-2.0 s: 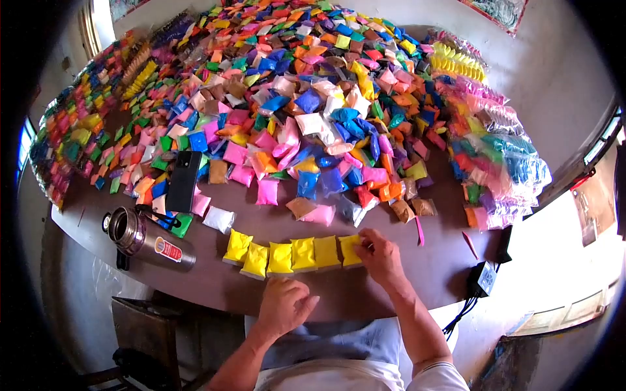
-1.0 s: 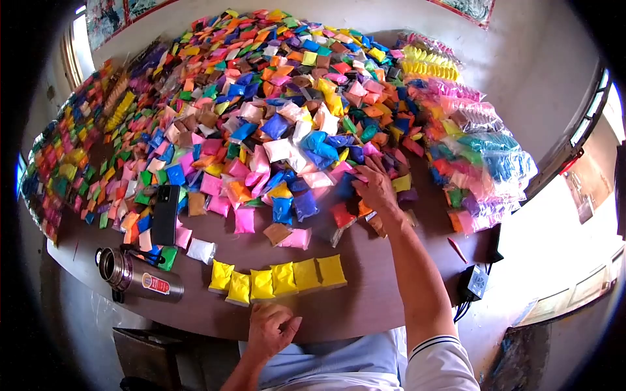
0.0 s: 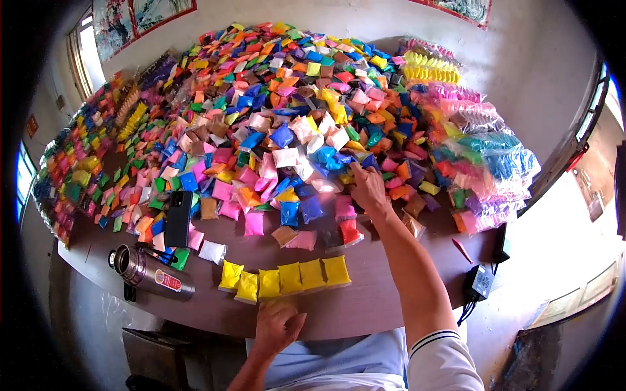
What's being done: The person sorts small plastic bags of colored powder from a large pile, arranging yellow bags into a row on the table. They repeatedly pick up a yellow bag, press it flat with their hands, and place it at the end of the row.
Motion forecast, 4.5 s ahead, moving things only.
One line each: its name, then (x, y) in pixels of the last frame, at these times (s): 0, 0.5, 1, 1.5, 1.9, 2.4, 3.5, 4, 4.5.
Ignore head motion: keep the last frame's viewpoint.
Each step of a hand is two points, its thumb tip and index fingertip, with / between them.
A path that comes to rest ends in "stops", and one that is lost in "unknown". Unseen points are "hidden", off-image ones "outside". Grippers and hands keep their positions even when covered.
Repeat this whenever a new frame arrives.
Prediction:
yellow powder bag: (347, 177) (384, 215) (318, 303) (303, 302) (303, 306) (310, 308) (304, 307) (305, 307) (343, 298)
right hand: (355, 184)/(351, 165) (390, 209)/(382, 206) (323, 301)/(317, 292) (299, 307)/(294, 302) (308, 308)/(301, 304) (296, 318)/(301, 303) (301, 308)/(296, 306) (299, 308)/(295, 303) (338, 297)/(344, 284)

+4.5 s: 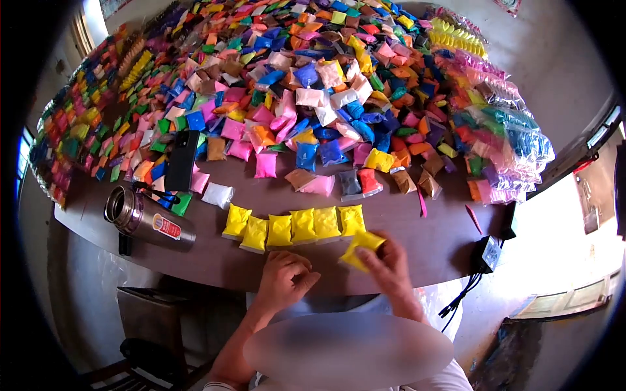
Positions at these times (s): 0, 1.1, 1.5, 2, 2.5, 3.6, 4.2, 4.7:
yellow powder bag: (361, 250) (375, 219) (375, 219) (375, 219) (375, 219) (376, 218) (365, 217) (365, 217)
yellow powder bag: (254, 234) (254, 234) (252, 229) (252, 228) (247, 220) (243, 224) stops
yellow powder bag: (351, 219) (351, 219) (351, 219) (351, 219) (351, 219) (350, 219) (336, 220) (336, 220)
left hand: (318, 276)/(309, 274) (308, 282)/(303, 273) (307, 273)/(302, 260) (308, 275)/(305, 263) (309, 276)/(305, 265) (316, 276)/(310, 267) stops
right hand: (358, 248)/(363, 235) (273, 291)/(265, 265) (238, 276)/(248, 242) (238, 282)/(252, 248) (227, 278)/(251, 244) (318, 258)/(339, 228) (467, 314)/(483, 301) outside

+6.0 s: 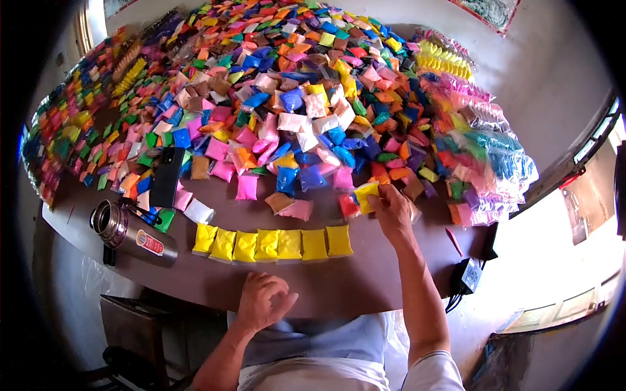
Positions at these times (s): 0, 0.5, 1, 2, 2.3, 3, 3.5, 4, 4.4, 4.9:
yellow powder bag: (367, 196) (343, 219) (285, 276) (290, 275) (293, 278) stops
left hand: (296, 297)/(285, 295) (294, 296)/(284, 294) (276, 287)/(275, 285) (285, 293)/(281, 289) stops
right hand: (369, 198)/(372, 193) (352, 221)/(346, 210) (287, 290)/(280, 279) (284, 283)/(279, 281) (289, 277)/(284, 274) (295, 271)/(286, 269) (292, 273)/(287, 270) (288, 279)/(283, 275) (289, 283)/(286, 279) (291, 276)/(286, 271)

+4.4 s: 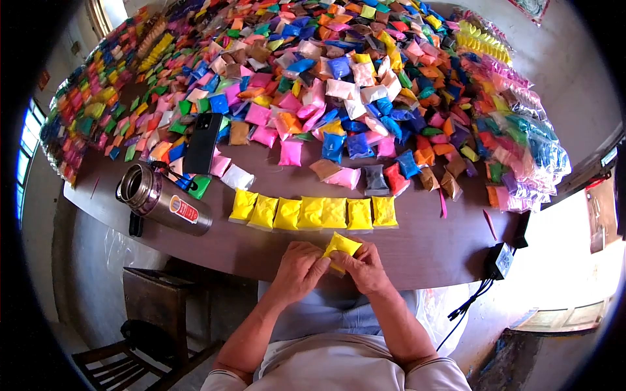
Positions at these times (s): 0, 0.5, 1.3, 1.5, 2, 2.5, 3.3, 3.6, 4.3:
right hand: (335, 253)/(330, 249) (337, 246)/(331, 241) (337, 241)/(330, 236) (338, 239)/(331, 233) (335, 252)/(326, 250) (341, 246)/(332, 243) (354, 243)/(337, 237) (351, 245)/(332, 243) (331, 257)/(333, 245)

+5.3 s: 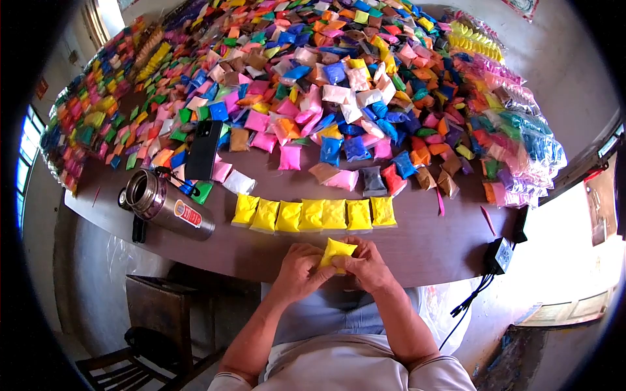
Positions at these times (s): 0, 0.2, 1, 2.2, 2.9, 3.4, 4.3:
yellow powder bag: (336, 253) (337, 252) (338, 252) (404, 214) (401, 216) stops
right hand: (333, 258)/(329, 245) (332, 258)/(332, 244) (339, 248)/(332, 240) (407, 214)/(414, 211) (408, 210)/(413, 202) (391, 212)/(391, 204) (400, 219)/(401, 215)

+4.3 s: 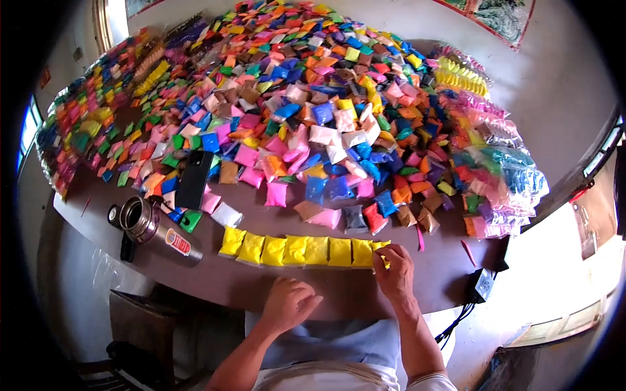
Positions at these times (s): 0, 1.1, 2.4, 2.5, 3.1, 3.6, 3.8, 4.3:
yellow powder bag: (345, 106) (345, 106) (345, 106) (345, 106) (346, 105) (374, 155) (370, 219) (325, 291)
right hand: (380, 255)/(381, 252) (400, 135)/(401, 131) (393, 162)/(393, 154) (402, 158)/(402, 150) (348, 108)/(353, 106) (369, 156)/(368, 150) (365, 221)/(364, 215) (326, 295)/(325, 291)

